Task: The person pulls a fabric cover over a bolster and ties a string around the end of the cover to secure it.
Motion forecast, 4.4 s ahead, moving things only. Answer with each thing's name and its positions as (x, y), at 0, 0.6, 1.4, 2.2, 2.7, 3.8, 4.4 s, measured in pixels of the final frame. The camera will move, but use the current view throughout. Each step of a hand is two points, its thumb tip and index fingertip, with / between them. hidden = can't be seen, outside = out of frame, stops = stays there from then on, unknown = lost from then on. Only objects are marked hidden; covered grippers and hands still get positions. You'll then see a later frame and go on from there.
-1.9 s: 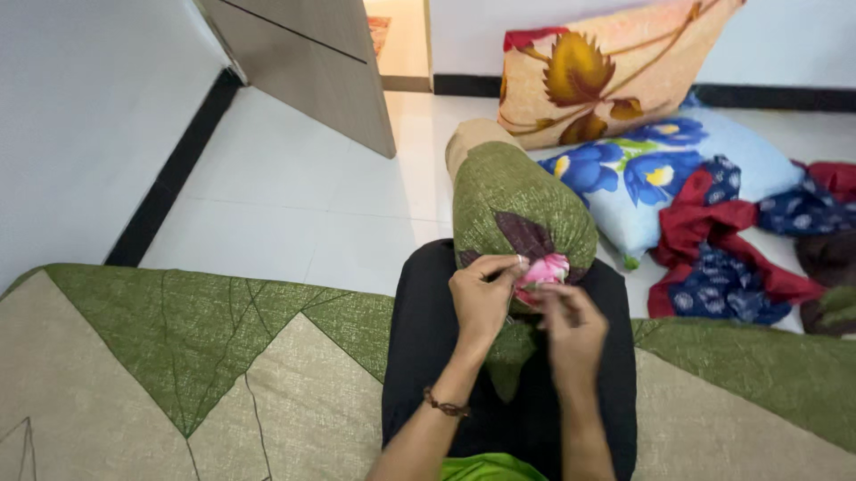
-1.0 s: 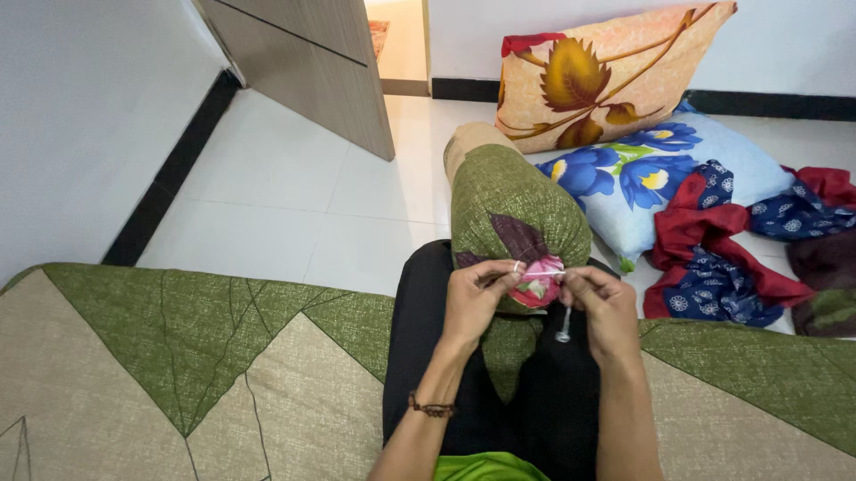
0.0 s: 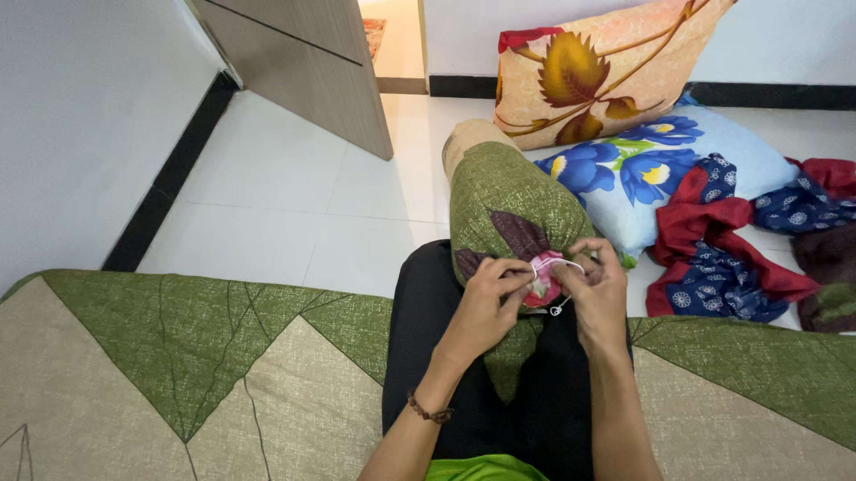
white drawstring: (562, 265) (543, 271) (533, 267) (526, 265) (528, 266) (524, 262) (511, 269)
left hand: (526, 289)/(537, 276) (524, 292)/(537, 277) (526, 280)/(524, 267) (516, 280)/(511, 262) (520, 286)/(514, 273) (502, 271)/(502, 270) (494, 270)/(496, 278)
right hand: (559, 268)/(569, 252) (542, 275)/(544, 268) (538, 274)/(538, 274) (526, 276)/(535, 267) (532, 271)/(537, 266) (519, 279)/(528, 248) (520, 269)/(517, 251)

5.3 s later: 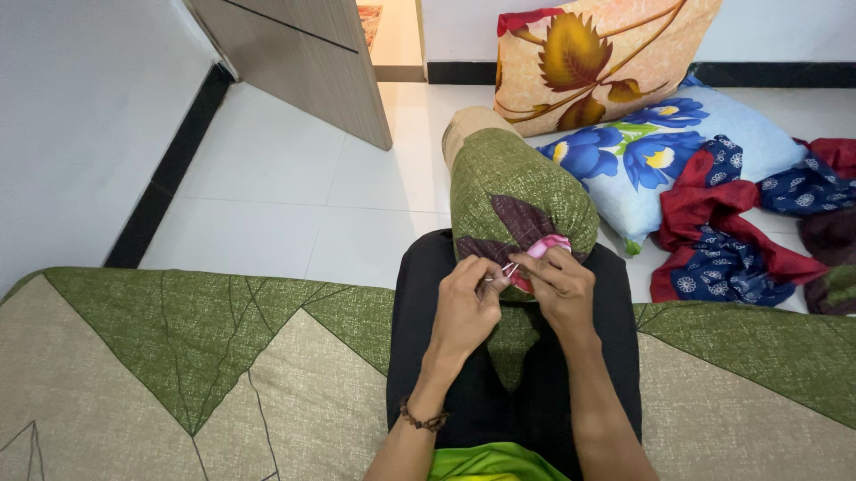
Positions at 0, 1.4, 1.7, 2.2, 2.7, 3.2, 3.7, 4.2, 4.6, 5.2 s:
bolster in green, beige and maroon cover: (515, 196) (518, 198) (525, 197) (510, 207) (494, 230) (496, 231) (488, 222) (499, 175) (524, 64) (560, 200)
white drawstring: (508, 270) (509, 273) (519, 272) (514, 309) stops
left hand: (501, 280)/(500, 276) (508, 285)/(499, 287) (519, 288)/(512, 283) (466, 224)/(447, 216) (457, 212)/(445, 219) (452, 187)/(455, 207) (468, 165)/(443, 187) (492, 119)/(454, 130) (477, 54)/(462, 51) (464, 174)/(475, 150)
right hand: (529, 270)/(518, 250) (528, 269)/(518, 255) (529, 266)/(524, 253) (551, 230)/(592, 192) (541, 205)/(547, 201) (521, 171)/(528, 195) (506, 153)/(518, 173) (516, 120)/(526, 140) (602, 35)/(584, 20) (638, 133)/(593, 129)

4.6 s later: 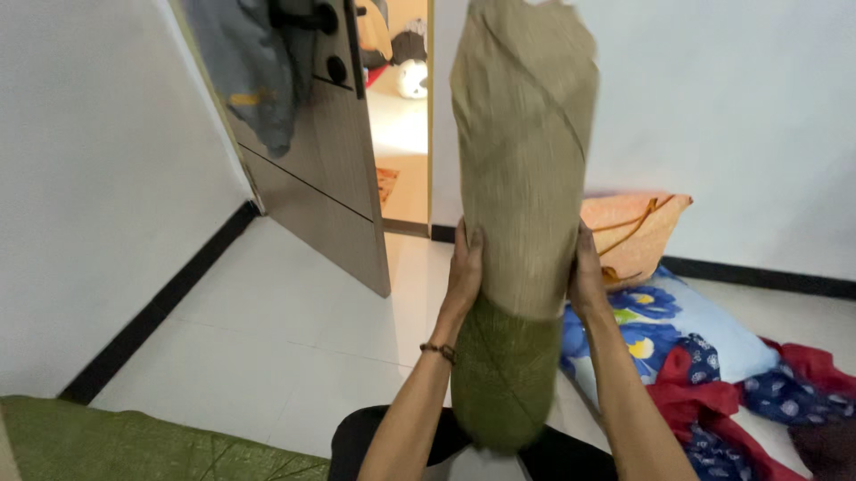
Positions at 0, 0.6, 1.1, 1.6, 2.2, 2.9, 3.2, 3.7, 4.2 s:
bolster in green, beige and maroon cover: (519, 240) (557, 376) (559, 406) (546, 378) (541, 366) (546, 377) (541, 373) (546, 383) (545, 383)
left hand: (479, 231)/(464, 221) (465, 350)/(474, 319) (533, 459)/(536, 387) (543, 412)/(502, 367) (534, 406)/(484, 358) outside outside outside outside
right hand: (585, 229)/(569, 209) (625, 317)/(583, 303) (619, 445)/(616, 389) (552, 409)/(587, 374) (578, 415)/(591, 381) outside/(545, 474) outside outside outside

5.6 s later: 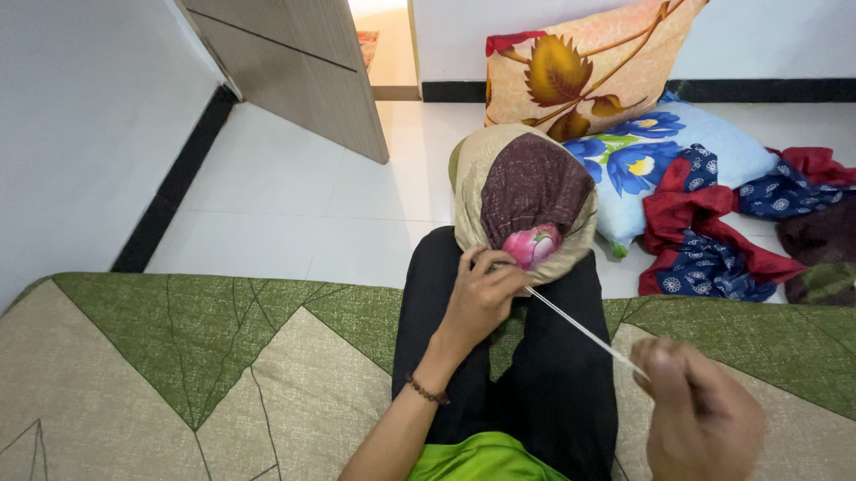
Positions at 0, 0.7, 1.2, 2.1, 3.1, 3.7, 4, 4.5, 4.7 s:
white drawstring: (583, 330) (556, 325) (529, 303) (543, 313) (591, 319) (600, 320) (607, 327) (617, 318) (625, 308)
left hand: (518, 282)/(526, 279) (513, 260)/(524, 256) (529, 268)/(531, 262) (522, 264)/(533, 259) (536, 305)/(554, 284) (522, 287)/(535, 257) (554, 322)/(576, 292) (562, 314)/(576, 290) (571, 317)/(567, 299)
right hand: (659, 354)/(643, 375) (727, 301)/(718, 304) (529, 286)/(538, 283) (582, 324)/(548, 391) (535, 282)/(574, 300) (557, 292)/(567, 320) (568, 305)/(574, 330) (572, 302)/(585, 331) (584, 303)/(590, 297)

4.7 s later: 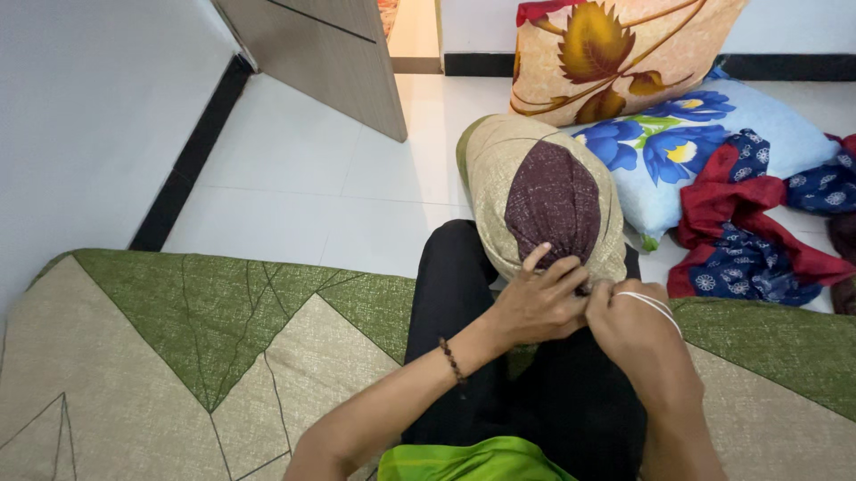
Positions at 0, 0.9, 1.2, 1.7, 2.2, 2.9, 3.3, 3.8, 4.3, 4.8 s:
bolster in green, beige and maroon cover: (543, 196) (528, 188) (520, 186) (518, 185) (514, 185) (522, 174) (527, 170) (526, 177) (528, 166) (537, 173)
white drawstring: (647, 303) (593, 282) (619, 330) (539, 303) (551, 277) (545, 234) (546, 234) (564, 239) (532, 235) (534, 247)
left hand: (589, 311)/(585, 293) (569, 277)/(571, 260) (562, 273)/(561, 264) (555, 263)/(554, 255) (538, 260)/(539, 248) (523, 249)/(532, 238) (526, 244)/(534, 234) (532, 258)/(536, 247) (512, 250)/(534, 249) (519, 269)/(537, 260)
right hand: (604, 298)/(610, 291) (599, 316)/(592, 317) (670, 420)/(661, 401) (739, 327)/(720, 298) (542, 274)/(545, 259) (551, 228)/(530, 240) (551, 234)/(536, 244) (588, 220)/(570, 234) (538, 209)/(527, 223) (533, 228)/(525, 240)

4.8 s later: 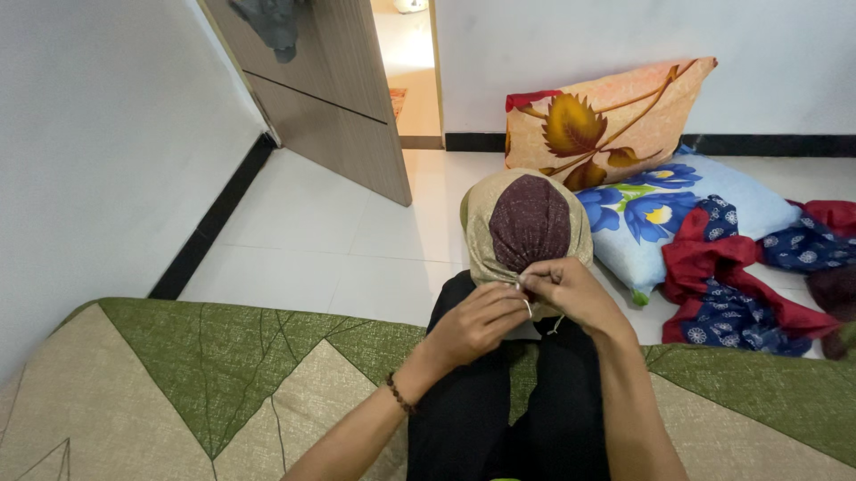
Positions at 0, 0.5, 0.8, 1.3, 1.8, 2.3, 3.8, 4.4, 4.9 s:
white drawstring: (526, 297) (522, 291) (524, 300) (530, 323) (520, 312) (507, 312) (507, 303) (507, 309) (499, 305)
left hand: (512, 316)/(527, 308) (506, 310)/(511, 296) (520, 318)/(513, 320) (514, 329)/(526, 321) (511, 310)/(522, 310) (509, 306)/(515, 305) (507, 308)/(516, 302) (493, 303)/(504, 306) (478, 295)/(489, 303)
right hand: (525, 279)/(518, 290) (533, 285)/(528, 284) (538, 292)/(534, 293) (555, 327)/(549, 323) (540, 318)/(538, 310) (522, 330)/(521, 316) (508, 331)/(511, 295) (512, 329)/(519, 293) (527, 310)/(525, 302)

